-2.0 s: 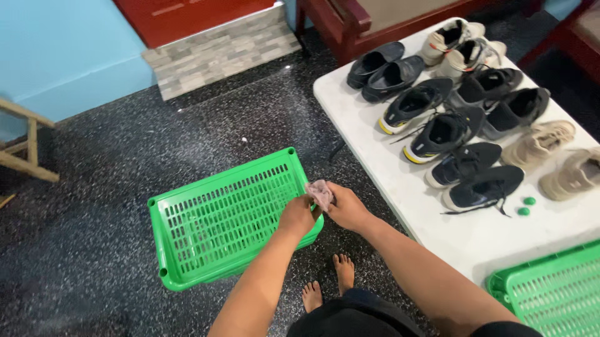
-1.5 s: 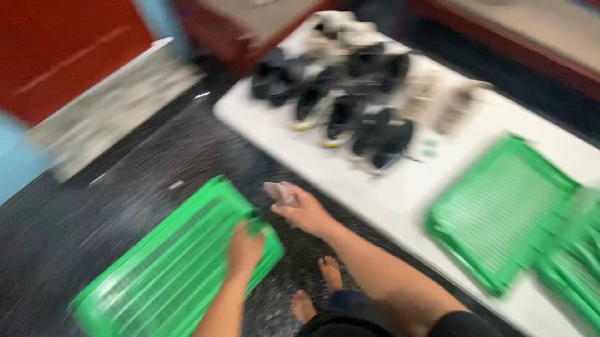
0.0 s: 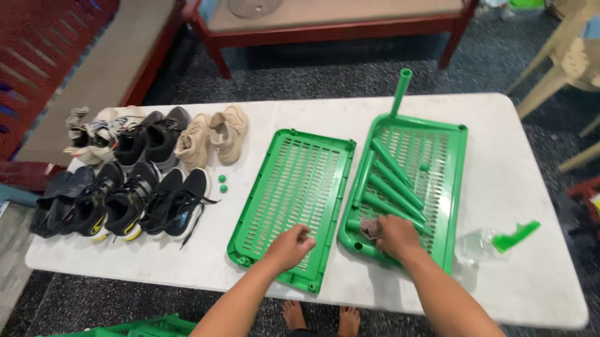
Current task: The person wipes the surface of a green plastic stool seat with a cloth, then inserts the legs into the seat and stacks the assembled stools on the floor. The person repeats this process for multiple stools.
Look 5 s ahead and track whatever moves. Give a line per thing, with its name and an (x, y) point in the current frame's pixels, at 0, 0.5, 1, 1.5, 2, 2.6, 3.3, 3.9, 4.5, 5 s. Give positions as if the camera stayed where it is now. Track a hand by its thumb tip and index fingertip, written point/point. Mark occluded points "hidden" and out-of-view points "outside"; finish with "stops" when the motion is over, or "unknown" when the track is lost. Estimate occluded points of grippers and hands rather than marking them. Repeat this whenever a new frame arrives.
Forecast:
grey-brown cloth: (370, 228) (346, 209) (340, 207) (357, 185) (351, 177) (317, 217) (316, 223) (229, 279) outside outside
green plastic tube leg: (356, 225) (325, 190) (346, 224) (342, 221) (335, 204) (297, 171) (280, 192) (229, 291) outside outside
left hand: (313, 242)/(307, 230) (320, 179)/(316, 183) (335, 184)/(330, 177) (334, 203)/(348, 225) (325, 200)/(324, 189) (306, 156)/(306, 162) (281, 171)/(281, 175) (236, 301)/(228, 284) outside outside
right hand: (381, 241)/(382, 227) (345, 221)/(351, 209) (337, 192)/(337, 201) (367, 170)/(346, 177) (365, 163)/(352, 165) (313, 222)/(310, 205) (318, 212)/(311, 207) (227, 284)/(232, 278) outside outside

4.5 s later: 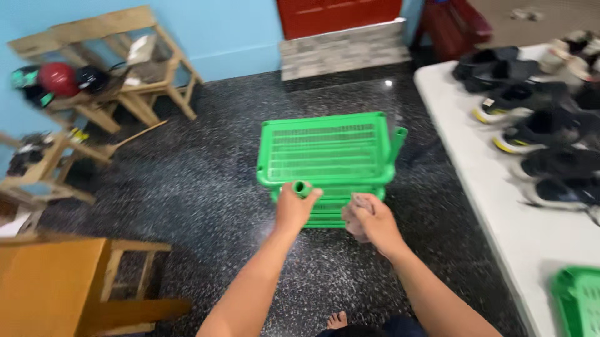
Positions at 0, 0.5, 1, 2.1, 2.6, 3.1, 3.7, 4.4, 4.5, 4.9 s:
grey-brown cloth: (356, 216) (300, 177) (292, 136) (257, 99) (261, 102) (277, 101) (380, 194) outside outside outside
green plastic tube leg: (301, 191) (236, 163) (230, 123) (254, 103) (258, 107) stops
left hand: (320, 192)/(307, 190) (242, 164)/(231, 160) (239, 125)/(230, 122) (258, 111)/(259, 102) (262, 115)/(262, 107) (263, 102)/(261, 83) (382, 168)/(391, 160) outside outside outside
right hand: (355, 205)/(352, 198) (296, 172)/(294, 167) (287, 133)/(286, 128) (250, 95)/(256, 97) (256, 99)/(261, 103) (278, 88)/(280, 94) (388, 189)/(393, 182) outside outside outside

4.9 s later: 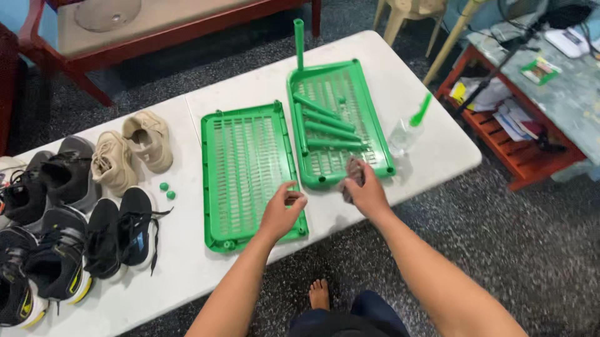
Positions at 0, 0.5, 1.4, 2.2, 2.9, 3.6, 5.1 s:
grey-brown cloth: (352, 177) (334, 142) (306, 113) (297, 124) (294, 139) (253, 141) (222, 257)
green plastic tube leg: (335, 144) (323, 138) (307, 131) (299, 120) (290, 108) (271, 172) (196, 223)
left hand: (303, 199)/(294, 182) (272, 177)/(255, 167) (305, 134)/(301, 136) (286, 134)/(298, 134) (294, 152)/(311, 161) (265, 173)/(285, 177) (210, 271)/(241, 265)
right hand: (347, 180)/(356, 162) (343, 150)/(336, 136) (307, 101)/(302, 108) (296, 116)/(290, 124) (291, 132)/(285, 139) (244, 132)/(240, 139) (216, 255)/(214, 261)

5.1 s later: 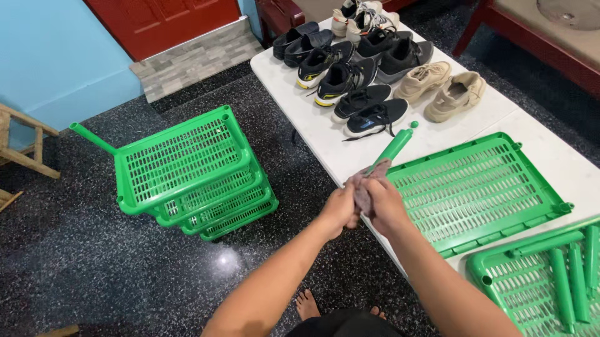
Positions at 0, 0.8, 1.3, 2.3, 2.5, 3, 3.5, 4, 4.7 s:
grey-brown cloth: (366, 185) (322, 154) (252, 208) (199, 156) (197, 155) (188, 96) (211, 63) (207, 72) (201, 78)
green plastic tube leg: (389, 154) (307, 193) (229, 172) (201, 170) (203, 170) (187, 111) (202, 78) (204, 85) (199, 88)
left hand: (353, 179)/(363, 203) (295, 188)/(308, 214) (219, 175)/(232, 174) (215, 175)/(206, 165) (215, 173)/(208, 167) (201, 124)/(188, 109) (187, 117)/(177, 109) (184, 114)/(178, 108) (184, 117)/(184, 114)
right hand: (367, 180)/(360, 179) (333, 131)/(318, 139) (241, 192)/(239, 209) (207, 155)/(196, 158) (195, 155)/(192, 157) (179, 103)/(179, 90) (203, 67)/(213, 58) (203, 77)/(209, 68) (200, 82)/(201, 75)

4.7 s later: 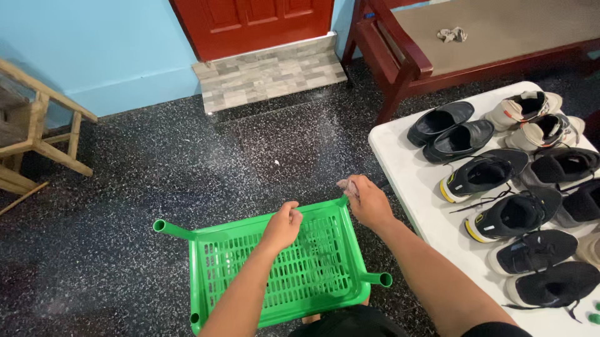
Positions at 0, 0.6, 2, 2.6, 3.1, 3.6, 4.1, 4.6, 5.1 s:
grey-brown cloth: (349, 187) (352, 184) outside outside outside outside outside outside outside
green plastic tube leg: (343, 199) (347, 195) hidden hidden hidden hidden (406, 257) stops
left hand: (299, 215)/(296, 205) (304, 215)/(298, 202) outside outside outside outside outside outside outside
right hand: (347, 192)/(350, 182) (353, 192)/(355, 169) outside outside outside outside outside outside outside

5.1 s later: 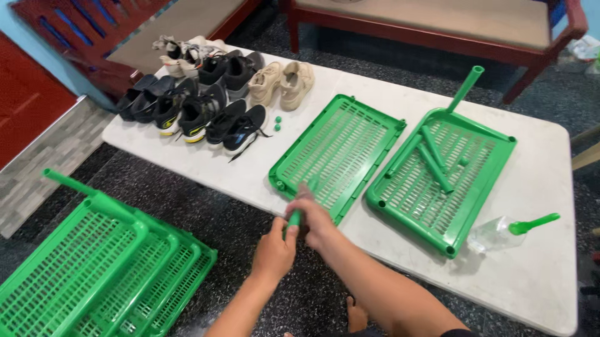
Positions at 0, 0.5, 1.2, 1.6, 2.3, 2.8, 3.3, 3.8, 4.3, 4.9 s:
grey-brown cloth: (304, 198) (291, 223) (326, 202) (314, 202) (312, 233) (328, 220) (331, 199) (350, 192) (260, 227) (188, 305)
green plastic tube leg: (300, 206) (295, 205) (311, 225) (315, 209) (325, 215) (318, 193) (347, 222) (339, 224) (255, 230) (129, 311)
left hand: (293, 227)/(286, 227) (282, 235)/(279, 237) (306, 234)/(303, 247) (290, 214)/(292, 232) (299, 176)/(306, 185) (290, 175)/(299, 179) (319, 198)/(324, 193) (316, 225)/(327, 248) (246, 230)/(249, 235) (143, 258)/(178, 252)
right hand: (292, 207)/(293, 200) (281, 225)/(277, 226) (316, 194)/(310, 197) (297, 212)/(294, 209) (307, 252)/(305, 248) (319, 229)/(322, 216) (332, 204)/(334, 205) (355, 170)/(353, 183) (259, 216)/(255, 220) (176, 296)/(181, 304)

